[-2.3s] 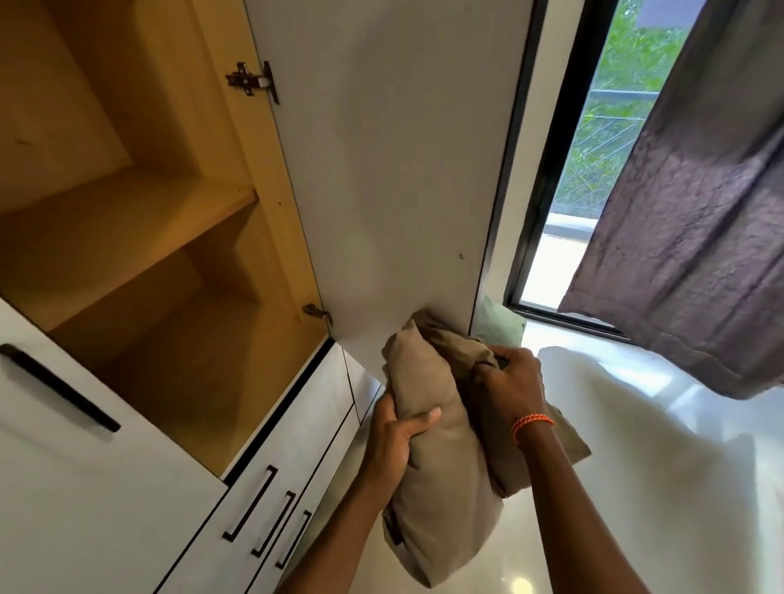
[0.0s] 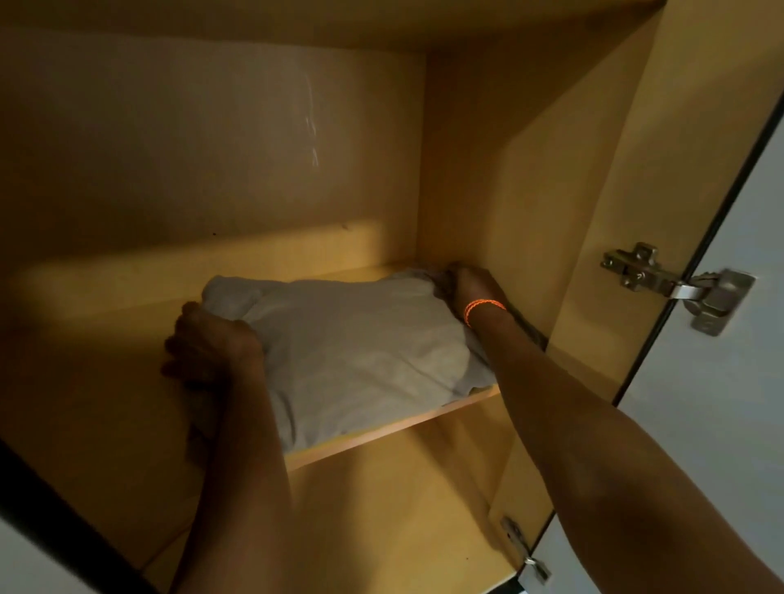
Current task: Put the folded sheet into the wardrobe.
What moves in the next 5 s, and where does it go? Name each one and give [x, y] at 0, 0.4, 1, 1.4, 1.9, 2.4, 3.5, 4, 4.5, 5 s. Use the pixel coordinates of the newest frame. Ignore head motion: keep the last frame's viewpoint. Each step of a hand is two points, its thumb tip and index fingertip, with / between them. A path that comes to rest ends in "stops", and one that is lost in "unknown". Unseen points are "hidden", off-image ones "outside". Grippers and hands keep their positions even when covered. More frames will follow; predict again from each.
folded grey-brown sheet: [349, 355] [354, 360] [323, 372] [363, 380] [363, 380] [363, 380] hidden hidden hidden hidden
pale wardrobe door with black handle: [723, 392] [723, 392] [723, 392] [723, 392] [723, 392] outside [672, 429] [492, 337] [424, 381] [374, 498]
right hand: [442, 287]/[449, 278] [408, 299]/[424, 290] [429, 386]/[440, 354] outside/[548, 559] outside unknown

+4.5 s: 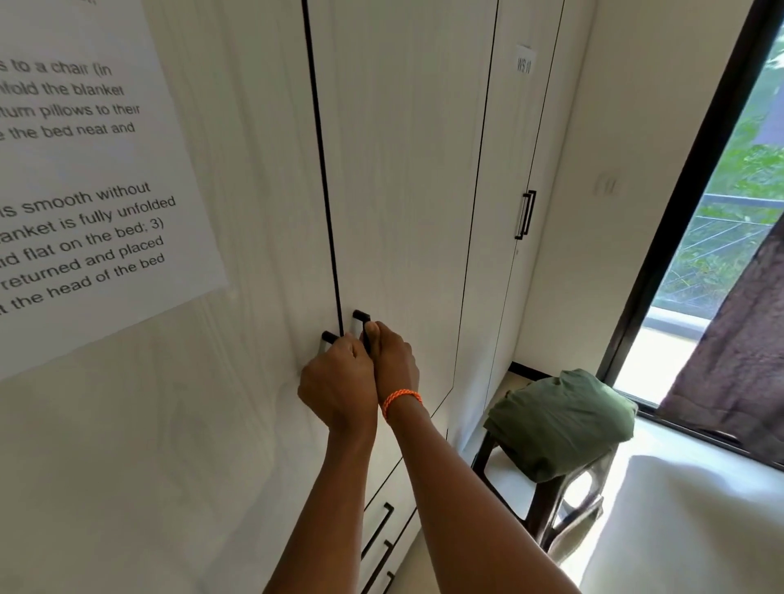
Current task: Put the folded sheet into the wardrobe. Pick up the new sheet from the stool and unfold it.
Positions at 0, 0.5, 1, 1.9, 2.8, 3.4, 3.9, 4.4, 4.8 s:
pale wardrobe door with black handle: [402, 202] [410, 221] [410, 221] hidden hidden hidden hidden hidden hidden
olive green sheet: [561, 423] [561, 423] [561, 423] [561, 423] [573, 384] [632, 419] [706, 533] outside hidden
left hand: [343, 338]/[355, 369] [438, 357]/[441, 381] [554, 374]/[557, 392] [554, 380]/[553, 381] [554, 385]/[545, 392] unknown
right hand: [371, 322]/[365, 353] [440, 357]/[438, 380] [571, 392]/[569, 390] [577, 402]/[576, 402] [585, 405]/[589, 415] [673, 447]/[659, 449] [690, 507]/[714, 514] outside unknown

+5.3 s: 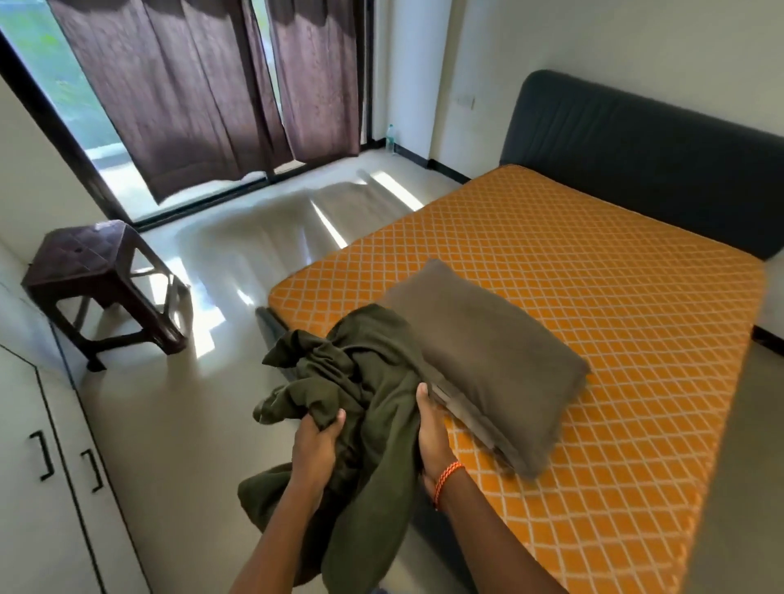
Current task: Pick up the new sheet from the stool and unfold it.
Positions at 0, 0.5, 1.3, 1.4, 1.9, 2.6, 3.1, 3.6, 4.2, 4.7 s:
olive green sheet: [349, 435] outside outside outside outside outside outside outside [777, 265] outside
left hand: [343, 408]/[338, 398] [462, 567]/[457, 549] outside outside outside outside outside outside [774, 239]/[762, 237] [766, 230]/[741, 246]
right hand: [420, 381]/[396, 390] [535, 571]/[539, 536] outside outside outside outside outside outside [771, 240]/[780, 242] [770, 223]/[778, 228]

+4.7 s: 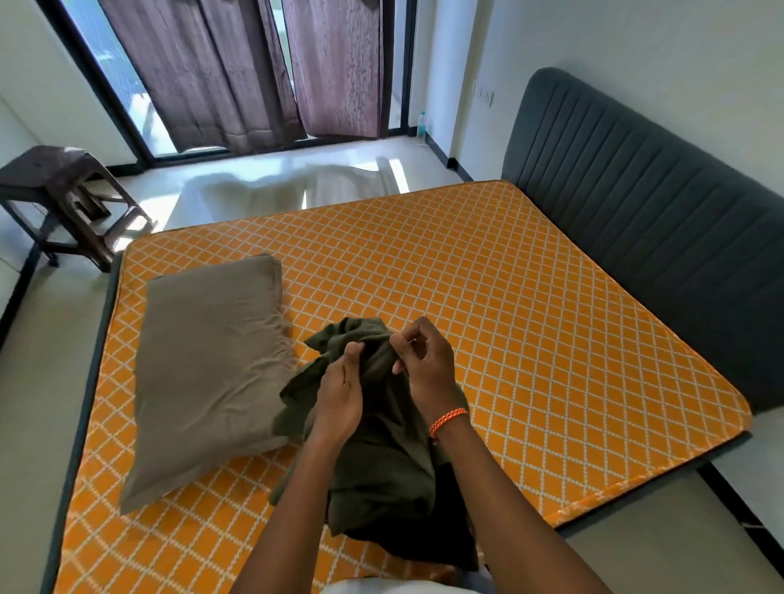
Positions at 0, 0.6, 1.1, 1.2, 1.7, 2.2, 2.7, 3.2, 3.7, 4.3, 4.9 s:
olive green sheet: [382, 441] [393, 455] [392, 464] [388, 468] [387, 475] [392, 474] [382, 477] [391, 476] [400, 466] [384, 480] [390, 474]
left hand: [356, 340]/[379, 354] [366, 387]/[378, 355] [370, 352]/[386, 356] [380, 361]/[394, 367] [353, 398]/[359, 412] [352, 423]/[366, 424] [396, 427]/[374, 388] [378, 422]/[379, 414] [355, 392]/[366, 387] [359, 371]/[371, 363] [405, 382]/[404, 374]
right hand: [397, 334]/[405, 347] [398, 321]/[406, 333] [434, 335]/[433, 341] [420, 340]/[421, 349] [396, 432]/[379, 422] [433, 433]/[425, 436] [389, 388]/[389, 389] [405, 379]/[397, 396] [428, 361]/[426, 347] [368, 404]/[379, 366] [406, 373]/[394, 392]

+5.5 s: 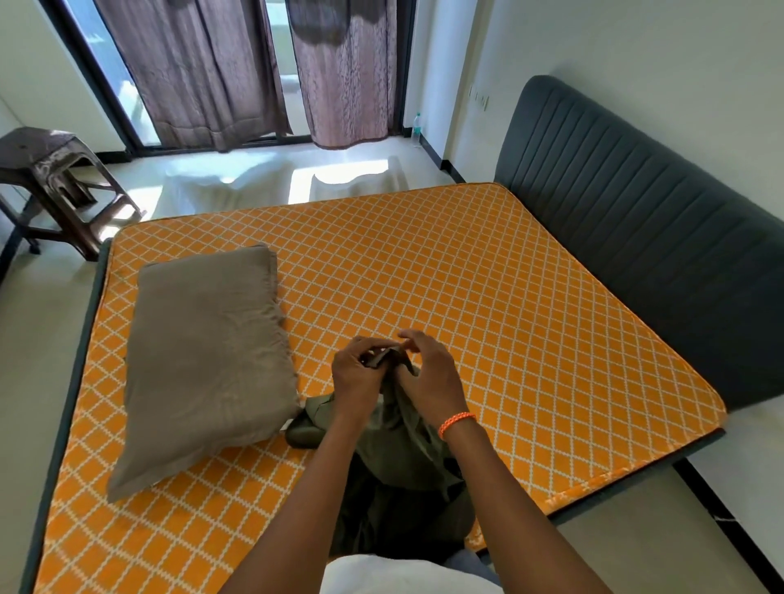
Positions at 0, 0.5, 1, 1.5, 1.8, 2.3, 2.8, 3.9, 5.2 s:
olive green sheet: [394, 456] [406, 445] [416, 414] [420, 373] [420, 340] [451, 342] [437, 334] [460, 304] [434, 278]
left hand: [390, 356]/[396, 342] [429, 302]/[428, 293] [418, 298]/[414, 318] [463, 217]/[458, 237] [473, 126]/[472, 148] [447, 250]/[432, 272] [397, 205]/[410, 224] [372, 232]/[393, 217] [429, 56]/[454, 38]
right hand: [396, 363]/[396, 336] [438, 304]/[425, 311] [473, 259]/[463, 284] [487, 219]/[470, 239] [499, 207]/[489, 209] [579, 120]/[574, 115] [584, 180]/[575, 148] [616, 55]/[602, 60] [541, 109]/[532, 116]

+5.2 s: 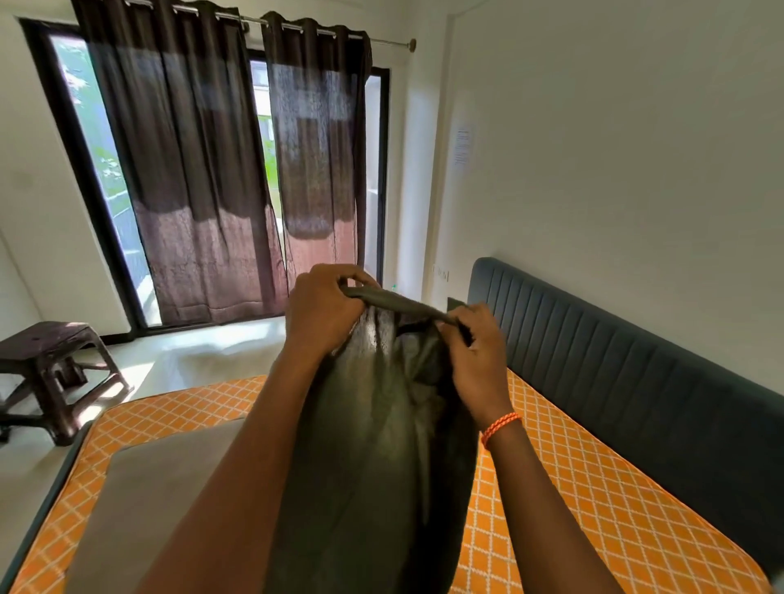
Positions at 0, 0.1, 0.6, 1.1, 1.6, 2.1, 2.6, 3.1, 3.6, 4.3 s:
olive green sheet: [380, 453] [381, 457] [427, 485] [449, 501] [418, 458] [396, 344] [390, 267] [381, 181] [451, 254] [444, 293]
left hand: [363, 294]/[377, 285] [380, 313]/[383, 308] [411, 364]/[413, 366] [399, 486]/[388, 492] [360, 357]/[363, 358] [350, 190]/[335, 175] [341, 14]/[356, 38] outside [428, 25]/[430, 33] [386, 209]/[402, 230]
right hand: [442, 321]/[438, 325] [462, 311]/[455, 314] [480, 334]/[487, 340] [538, 304]/[534, 313] [584, 329]/[574, 351] [597, 238]/[582, 264] [544, 122]/[536, 156] outside outside/[464, 44] outside/[550, 67]

